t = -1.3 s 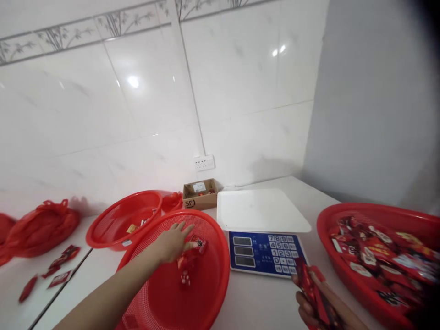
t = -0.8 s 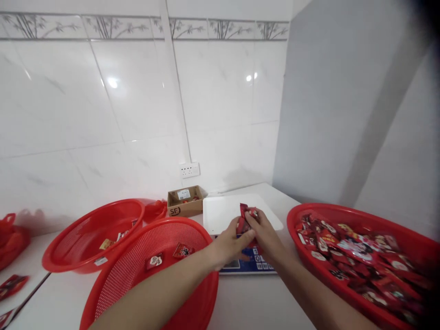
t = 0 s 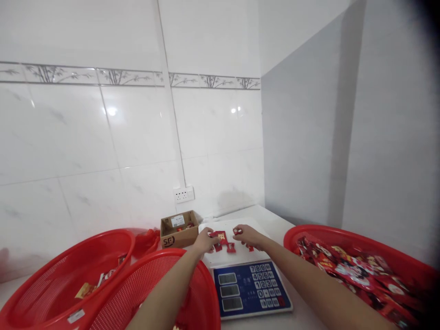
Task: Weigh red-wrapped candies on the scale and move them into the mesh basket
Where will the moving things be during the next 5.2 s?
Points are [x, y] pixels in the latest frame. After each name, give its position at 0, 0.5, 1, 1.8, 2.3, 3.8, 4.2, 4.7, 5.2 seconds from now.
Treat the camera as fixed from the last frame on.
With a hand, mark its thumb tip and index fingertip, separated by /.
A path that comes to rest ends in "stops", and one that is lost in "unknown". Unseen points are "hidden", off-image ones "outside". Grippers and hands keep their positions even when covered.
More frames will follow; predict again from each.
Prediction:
left hand: [219, 235]/[217, 234] [218, 240]/[214, 234] [224, 248]/[222, 240] [204, 283]/[207, 259] [230, 256]/[233, 236] [214, 241]/[212, 239] [227, 239]/[224, 235] [216, 241]/[214, 237] [215, 246]/[217, 245]
right hand: [232, 237]/[233, 233] [236, 213]/[238, 213] [238, 244]/[233, 235] [262, 241]/[256, 226] [343, 290]/[321, 270] [232, 235]/[233, 224] [227, 237]/[227, 241] [238, 236]/[235, 235] [285, 254]/[287, 260]

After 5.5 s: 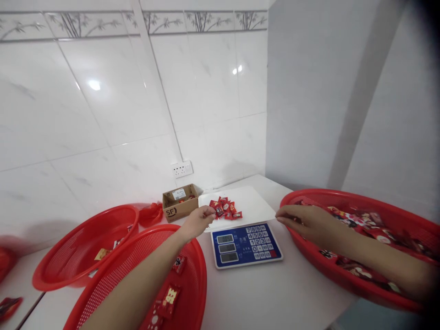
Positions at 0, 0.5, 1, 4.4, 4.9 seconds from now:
red mesh basket: [142, 285] [142, 285] [142, 285] hidden [144, 269]
left hand: [216, 216]/[216, 215] [222, 217]/[227, 218] [250, 216]/[251, 213] unknown
right hand: [278, 217]/[277, 222] [275, 225]/[271, 230] [286, 231]/[278, 230] unknown

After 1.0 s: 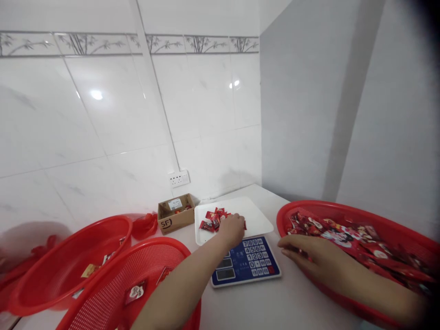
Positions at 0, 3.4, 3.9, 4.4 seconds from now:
red mesh basket: [134, 293] hidden [136, 287] [155, 253]

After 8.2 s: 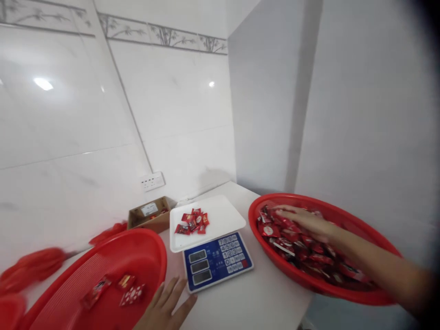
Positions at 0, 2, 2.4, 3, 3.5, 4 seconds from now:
handful of red-wrapped candies: [188, 223] [188, 223] [188, 223] [191, 220] [178, 220] outside
red mesh basket: [100, 286] outside outside stops
left hand: outside/[198, 298] outside [115, 257]/[122, 240] [201, 218]/[193, 214] [177, 216]/[177, 219] [152, 269]/[148, 243]
right hand: [277, 212]/[270, 210] [266, 222]/[262, 218] [265, 222]/[263, 216] [274, 234]/[269, 228] [275, 233]/[270, 227] unknown

